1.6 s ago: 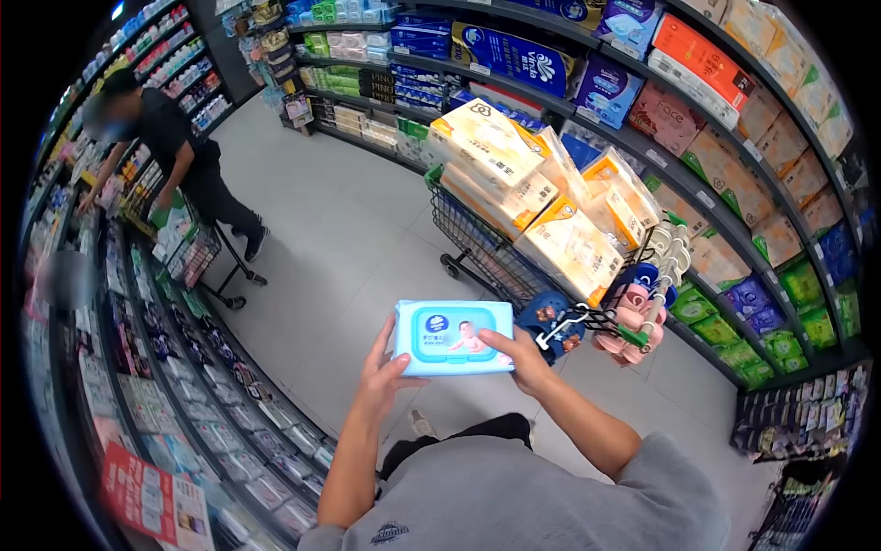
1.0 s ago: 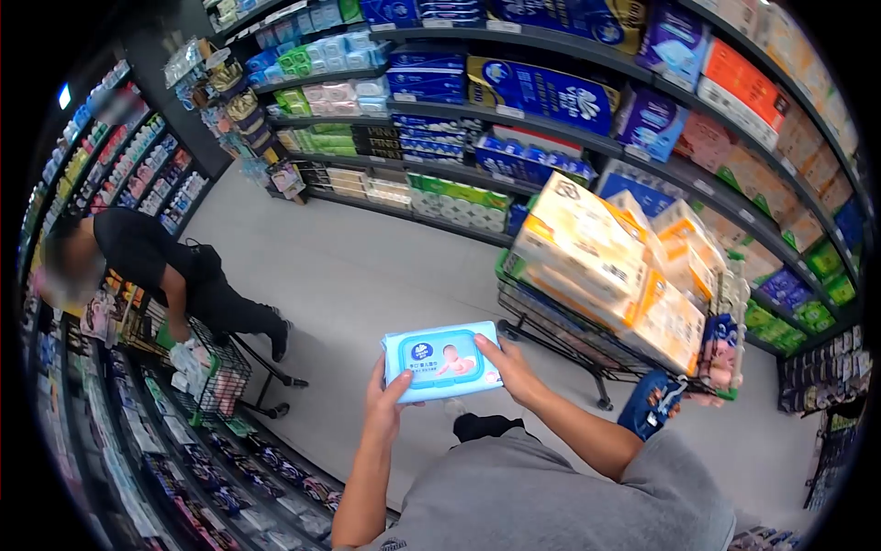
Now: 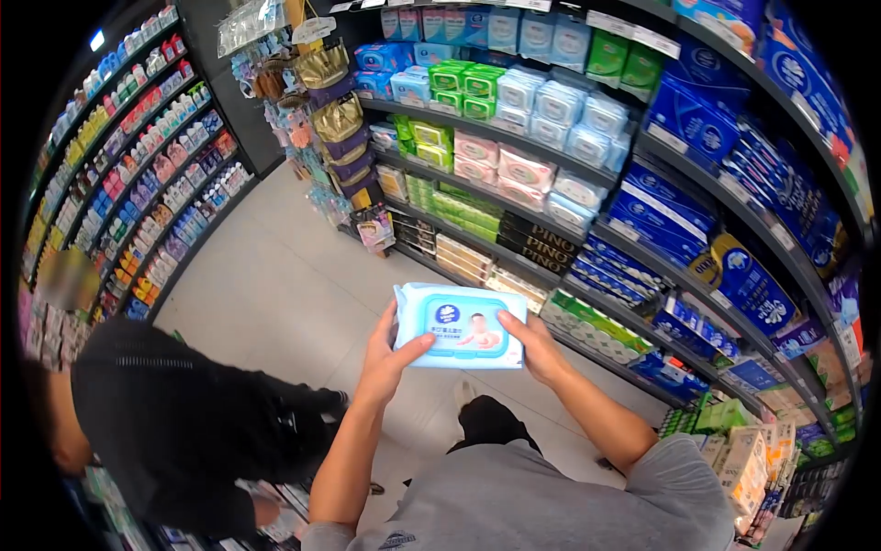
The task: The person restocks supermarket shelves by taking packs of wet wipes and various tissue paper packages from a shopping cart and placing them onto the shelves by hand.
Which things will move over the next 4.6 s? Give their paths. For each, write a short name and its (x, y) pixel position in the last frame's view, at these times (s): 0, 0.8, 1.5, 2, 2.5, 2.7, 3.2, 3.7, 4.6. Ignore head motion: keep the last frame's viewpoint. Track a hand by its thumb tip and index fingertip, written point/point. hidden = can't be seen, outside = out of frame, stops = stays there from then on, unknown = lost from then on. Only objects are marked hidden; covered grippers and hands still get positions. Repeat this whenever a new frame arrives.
light blue baby wipes pack: (461, 328) (390, 70) (416, 53) (427, 66) (419, 59) (421, 60) (421, 60) (421, 60) hidden
left hand: (431, 337)/(405, 298) (366, 76)/(371, 52) (393, 56)/(406, 38) (404, 62)/(412, 48) (407, 58)/(410, 44) (408, 72)/(409, 62) (382, 282)/(382, 283) (571, 293)/(568, 295) (616, 393)/(614, 386)
right hand: (502, 313)/(493, 310) (396, 75)/(412, 52) (409, 53)/(427, 36) (428, 65)/(442, 50) (421, 61)/(427, 50) (427, 83)/(431, 76) (450, 488)/(444, 492) (519, 418)/(520, 423) (525, 537)/(520, 536)

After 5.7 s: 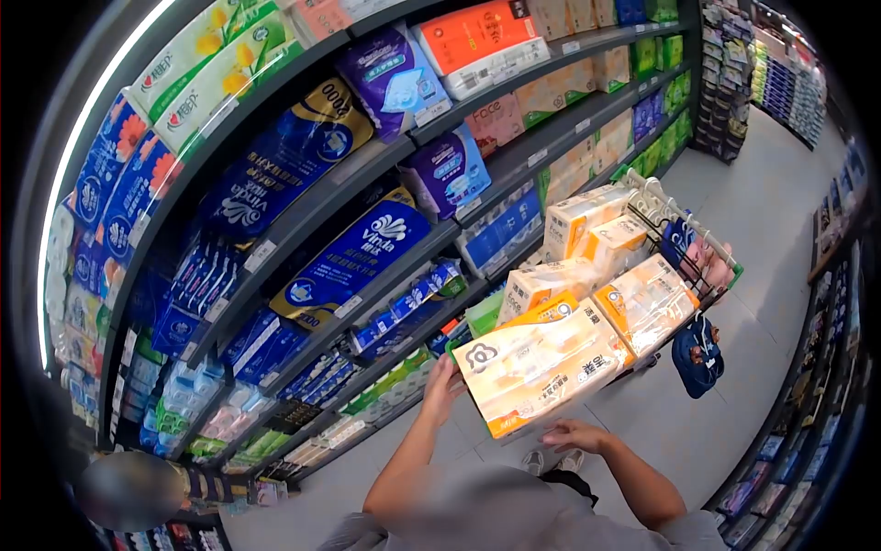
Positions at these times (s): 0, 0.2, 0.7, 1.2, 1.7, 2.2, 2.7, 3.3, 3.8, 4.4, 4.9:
orange and cream tissue pack: (541, 365) (539, 369) (567, 386) (669, 387) (799, 322) (794, 212) (766, 119) (728, 97) (651, 31) (557, 8) (533, 17)
left hand: (447, 360)/(454, 354) (462, 357)/(465, 349) (472, 396)/(502, 405) (623, 407)/(627, 397) (780, 336)/(773, 323) (780, 230)/(777, 228) (786, 152)/(766, 137) (733, 95)/(709, 78) (676, 38)/(649, 20) (563, 20)/(549, 13) (532, 28)/(519, 34)
right hand: (548, 439)/(545, 429) (533, 430)/(528, 432) (589, 440)/(572, 435) (703, 432)/(691, 415) (816, 378)/(802, 364) (838, 250)/(820, 247) (799, 157)/(786, 154) (745, 99)/(724, 89) (676, 61)/(654, 57) (577, 21)/(568, 9) (560, 27)/(550, 27)

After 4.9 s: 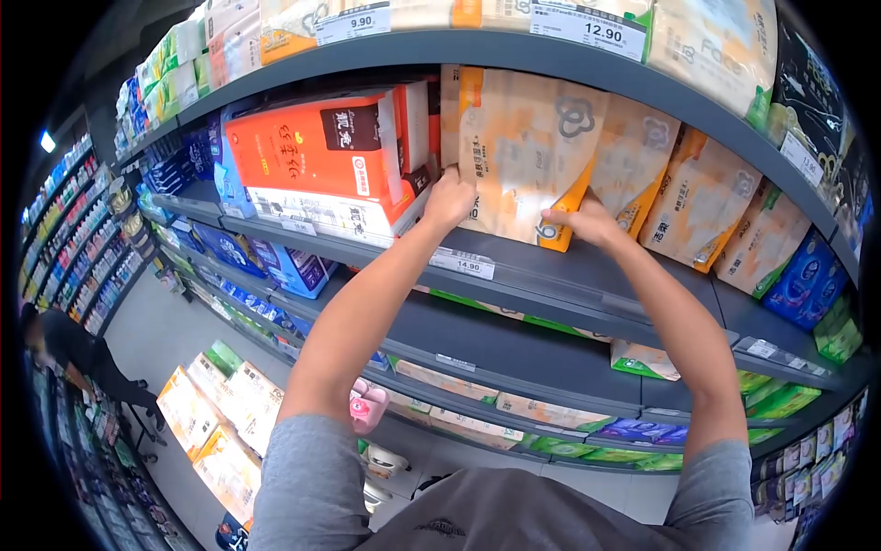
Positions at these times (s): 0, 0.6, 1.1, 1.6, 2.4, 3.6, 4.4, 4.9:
orange and cream tissue pack: (520, 154) (494, 151) (490, 158) stops
orange and cream tissue pack: (260, 393) (260, 393) (260, 393) (260, 393) (260, 393) (258, 398) (297, 396) (269, 291)
left hand: (473, 174)/(461, 171) (475, 197)/(456, 159) (541, 197)/(535, 190) (445, 466)/(442, 477) (359, 447)/(357, 456) unknown
right hand: (544, 210)/(552, 197) (527, 220)/(543, 196) (588, 190)/(591, 176) (574, 502)/(577, 505) (444, 410)/(445, 408) (267, 420)/(267, 380) (296, 424)/(303, 363) (322, 444)/(333, 391)

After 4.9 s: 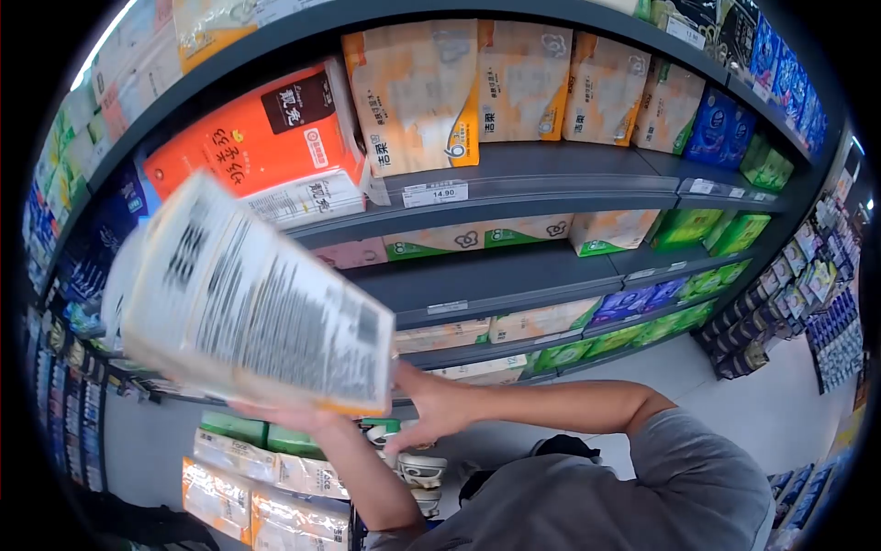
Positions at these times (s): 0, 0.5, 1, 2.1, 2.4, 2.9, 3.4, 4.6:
orange and cream tissue pack: (255, 300) (568, 107) (625, 81) (569, 79) (544, 82) (528, 96) stops
left hand: (238, 400)/(249, 340) (381, 288)/(222, 273) (591, 135)/(583, 88) (554, 128)/(508, 84) (538, 122)/(484, 80) (587, 125)/(586, 120) (484, 447)/(482, 447) outside
right hand: (383, 425)/(364, 366) (642, 237)/(610, 162) (695, 176)/(729, 100) (586, 125)/(587, 121) (567, 107)/(575, 113) (578, 117)/(583, 118) (560, 381)/(565, 375) (385, 476)/(377, 466)

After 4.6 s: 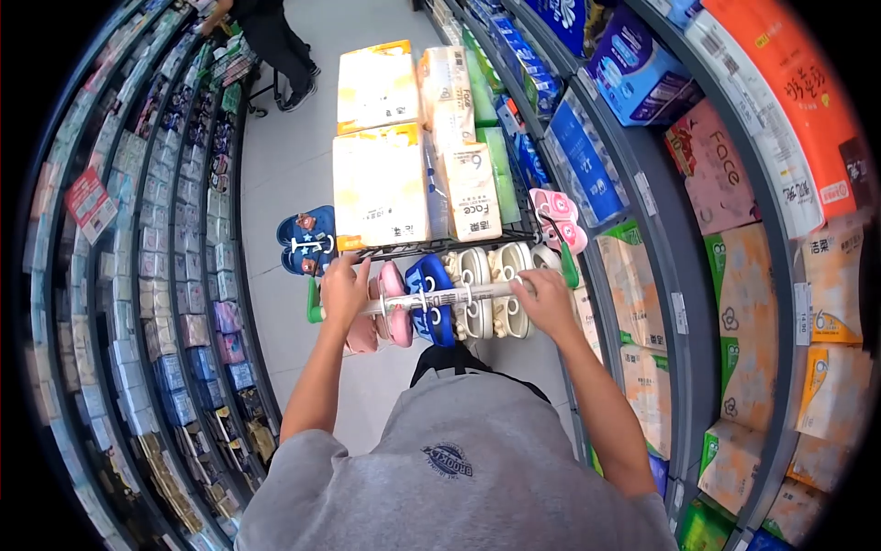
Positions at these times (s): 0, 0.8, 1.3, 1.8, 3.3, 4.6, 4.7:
shopping cart with green trim: (424, 165) (444, 257) (451, 345) (423, 366) (338, 316) (383, 325) (385, 329)
left hand: (363, 262)/(356, 261) (360, 353)/(351, 357) (348, 433)/(348, 431) (331, 462)/(331, 463) (483, 387)/(457, 374) (299, 419)/(297, 415) (304, 424)/(301, 419)
right hand: (518, 286)/(525, 273) (494, 379)/(520, 356) (471, 470)/(495, 454) (451, 496)/(466, 482) (542, 549)/(538, 548) (485, 533)/(486, 531) (482, 542)/(483, 540)

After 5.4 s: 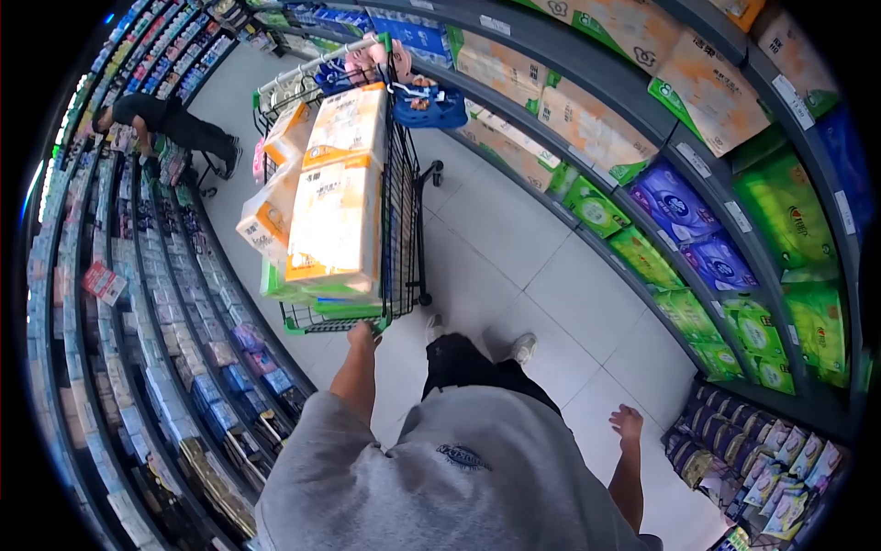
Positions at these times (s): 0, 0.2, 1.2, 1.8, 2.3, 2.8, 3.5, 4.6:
orange and cream tissue pack: (332, 223) (332, 223) (407, 255) (392, 267) (240, 101) outside outside hidden
shopping cart with green trim: (344, 200) (353, 207) (386, 192) stops
left hand: (367, 319)/(368, 320) (392, 321)/(393, 321) (328, 306)/(349, 305) (341, 307)/(335, 309) (254, 162)/(200, 168) outside unknown
right hand: (619, 407)/(617, 408) (640, 401)/(638, 402) (449, 197)/(464, 210) (413, 235)/(416, 256) (386, 16)/outside unknown

